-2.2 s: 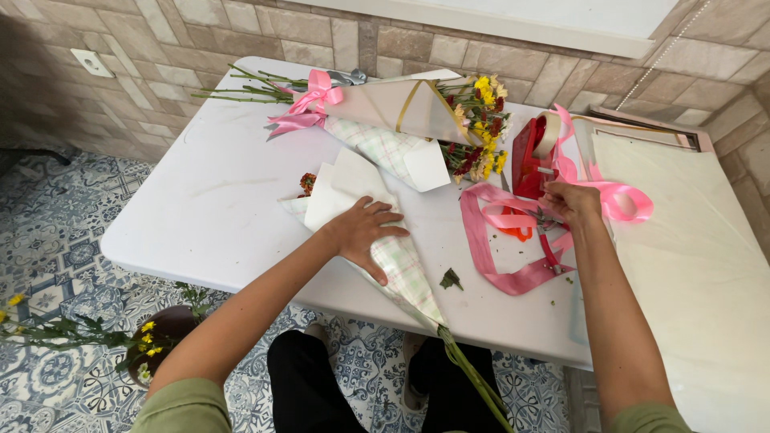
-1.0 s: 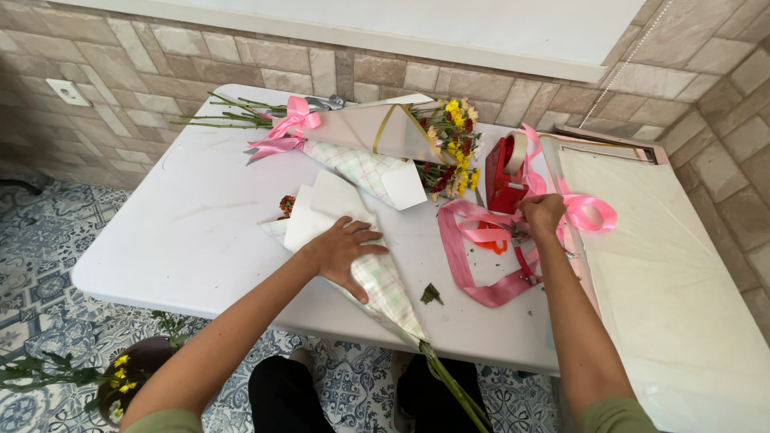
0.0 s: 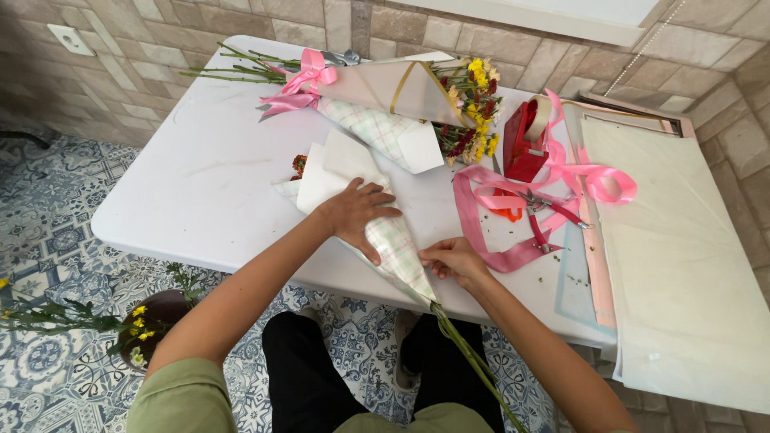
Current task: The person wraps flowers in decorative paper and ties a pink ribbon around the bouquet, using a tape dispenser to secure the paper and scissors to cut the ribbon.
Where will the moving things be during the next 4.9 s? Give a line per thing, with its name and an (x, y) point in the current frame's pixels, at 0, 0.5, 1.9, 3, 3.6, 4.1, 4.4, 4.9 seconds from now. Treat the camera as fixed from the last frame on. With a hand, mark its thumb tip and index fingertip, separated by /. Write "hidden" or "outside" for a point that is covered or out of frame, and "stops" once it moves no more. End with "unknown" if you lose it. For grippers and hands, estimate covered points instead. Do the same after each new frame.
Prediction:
bouquet of dark red flowers in plaid paper: (373, 220) (373, 220) (375, 214) (415, 205) (411, 205) (406, 197) (398, 203) (384, 218)
left hand: (379, 268)/(399, 215) (380, 268)/(399, 216) (367, 246)/(349, 241) (453, 263)/(402, 231) (430, 230)/(394, 210) (394, 188)/(377, 186) (368, 197)/(373, 195) (369, 225)/(332, 216)
right hand: (419, 252)/(423, 251) (418, 261)/(432, 256) (409, 279)/(420, 240) (468, 299)/(454, 264) (456, 303)/(450, 263) (450, 287)/(448, 253) (446, 289)/(445, 256) (441, 289)/(449, 249)

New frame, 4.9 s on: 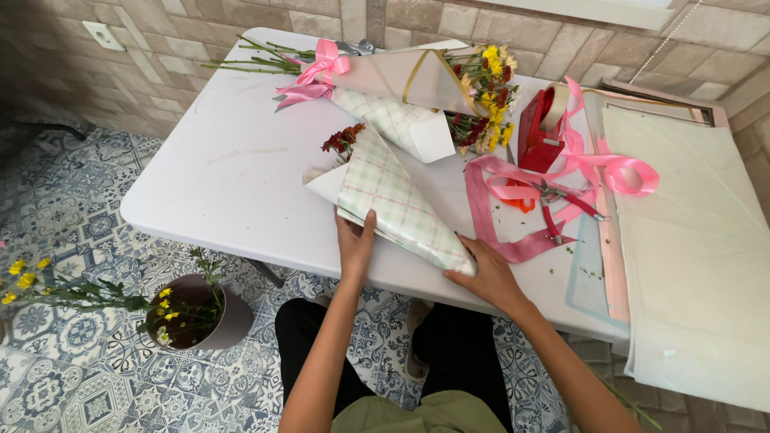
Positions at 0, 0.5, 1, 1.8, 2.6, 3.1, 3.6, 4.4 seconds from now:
light pink satin ribbon: (614, 172) (614, 172) (614, 172) (589, 167) (451, 190) (458, 227) (556, 201) (535, 230)
left hand: (376, 211)/(341, 202) (443, 242)/(445, 217) (442, 245)/(444, 219) (478, 195)/(473, 157) (365, 158)/(375, 157) (355, 201)/(359, 199) (426, 270)/(376, 258) (440, 236)/(431, 239)
right hand: (445, 275)/(455, 236) (445, 272)/(449, 239) (486, 251)/(488, 226) (563, 141)/(560, 136) (479, 212)/(481, 212) (463, 209)/(462, 157) (545, 154)/(545, 151) (457, 221)/(459, 219)

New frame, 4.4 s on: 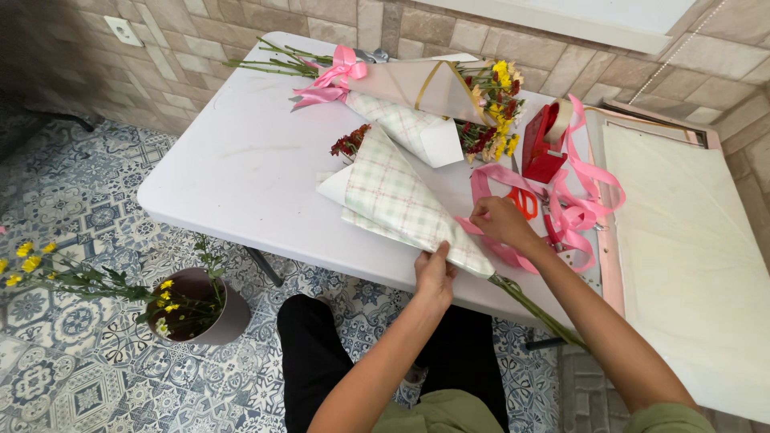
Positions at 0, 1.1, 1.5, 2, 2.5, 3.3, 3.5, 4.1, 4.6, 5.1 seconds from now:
light pink satin ribbon: (541, 235) (478, 230) (473, 219) (479, 228) (490, 235) (485, 241) (478, 245) (466, 243) (463, 242) (458, 252)
left hand: (449, 237)/(439, 240) (438, 251)/(436, 249) (407, 243)/(424, 246) (479, 181)/(495, 174) (479, 224)/(474, 216) (454, 149)/(478, 131) (390, 204)/(403, 196) (434, 247)/(420, 226) (447, 244)/(438, 232) (358, 240)/(359, 219)
right hand: (466, 223)/(468, 221) (474, 227)/(466, 222) (485, 209)/(482, 201) (474, 239)/(473, 236) (520, 215)/(527, 222) (536, 189)/(540, 193) (532, 183)/(537, 192) (521, 164)/(520, 162) (513, 156)/(510, 153) (531, 138)/(531, 141)

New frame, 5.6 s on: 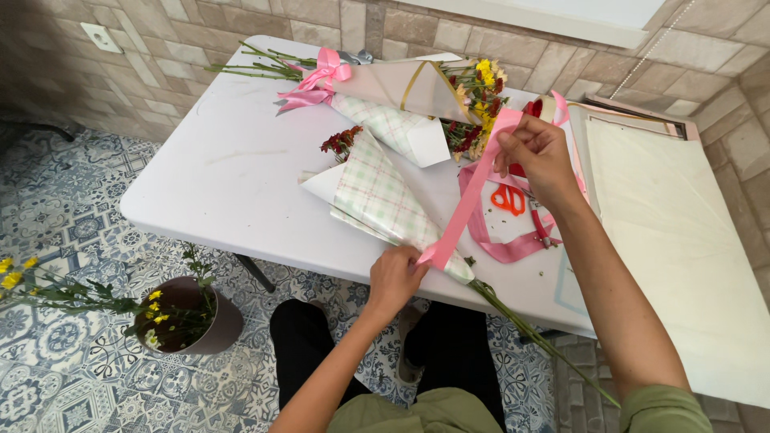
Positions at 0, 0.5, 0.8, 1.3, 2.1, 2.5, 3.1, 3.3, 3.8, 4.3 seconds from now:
left hand: (431, 265)/(420, 266) (438, 225)/(441, 244) (441, 227)/(426, 256) (437, 245)/(436, 247) (439, 245)/(434, 246) (439, 243)/(439, 235) (436, 237)/(439, 233) (434, 234)/(437, 230) (433, 230)/(432, 227) (426, 255)/(427, 249)
right hand: (500, 135)/(501, 137) (491, 132)/(491, 131) (503, 99)/(501, 102) (470, 170)/(467, 156) (444, 254)/(439, 251) (448, 255)/(448, 245) (501, 184)/(471, 204) (471, 225)/(456, 230) (466, 242)/(470, 243) (499, 209)/(500, 194)

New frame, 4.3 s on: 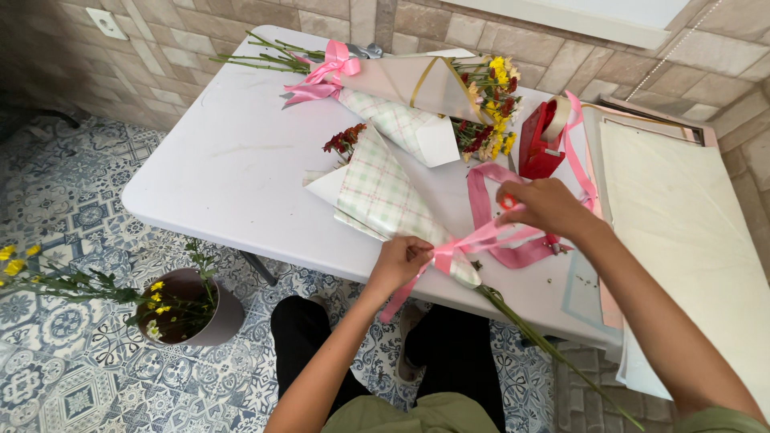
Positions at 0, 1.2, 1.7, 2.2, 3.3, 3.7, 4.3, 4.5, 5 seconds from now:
bouquet of dark red flowers in plaid paper: (392, 207) (392, 207) (402, 195) (393, 196) stops
light pink satin ribbon: (448, 253) (454, 257) (459, 242) (455, 245) (458, 246) (456, 246) (460, 243) (472, 242) (457, 251)
left hand: (431, 255)/(432, 249) (441, 256)/(431, 260) (426, 266)/(418, 272) (415, 280)/(409, 281) (442, 252)/(453, 241) (442, 254)/(451, 247) (468, 248)/(467, 243) (473, 238)/(476, 236) (446, 242)/(453, 236)
right hand: (507, 212)/(509, 196) (490, 237)/(489, 235) (498, 199)/(497, 198) (490, 208)/(489, 206) (487, 231)/(489, 236) (459, 218)/(459, 220) stops

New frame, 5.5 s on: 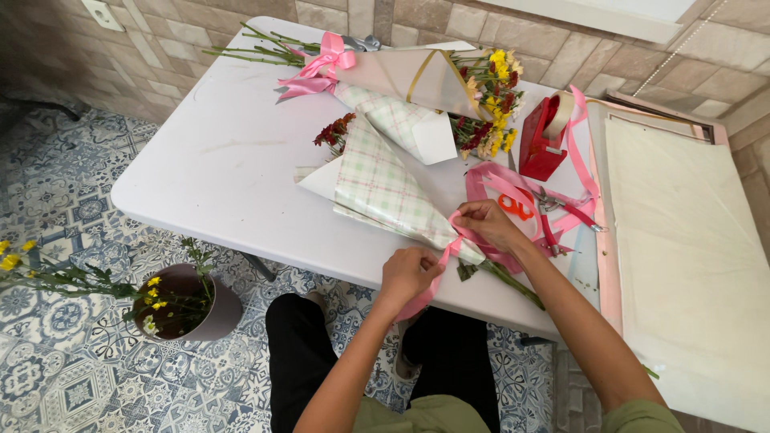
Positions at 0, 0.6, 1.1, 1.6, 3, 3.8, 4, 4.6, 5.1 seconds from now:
light pink satin ribbon: (455, 244) (463, 235) (460, 228) (453, 229) (453, 236) (449, 240) stops
left hand: (443, 266)/(435, 265) (468, 233)/(465, 230) (459, 228)/(449, 219) (450, 225)/(445, 230) (450, 230)/(442, 237) (438, 230)/(436, 237) (423, 234)/(425, 244) (415, 243)/(415, 253) (434, 248)/(424, 233)
right hand: (451, 221)/(453, 219) (453, 221)/(451, 215) (458, 221)/(462, 209) (455, 232)/(453, 215) (463, 247)/(465, 246) (466, 239)/(469, 235) (481, 242)/(482, 239) (491, 237)/(489, 236) (483, 251)/(483, 243)

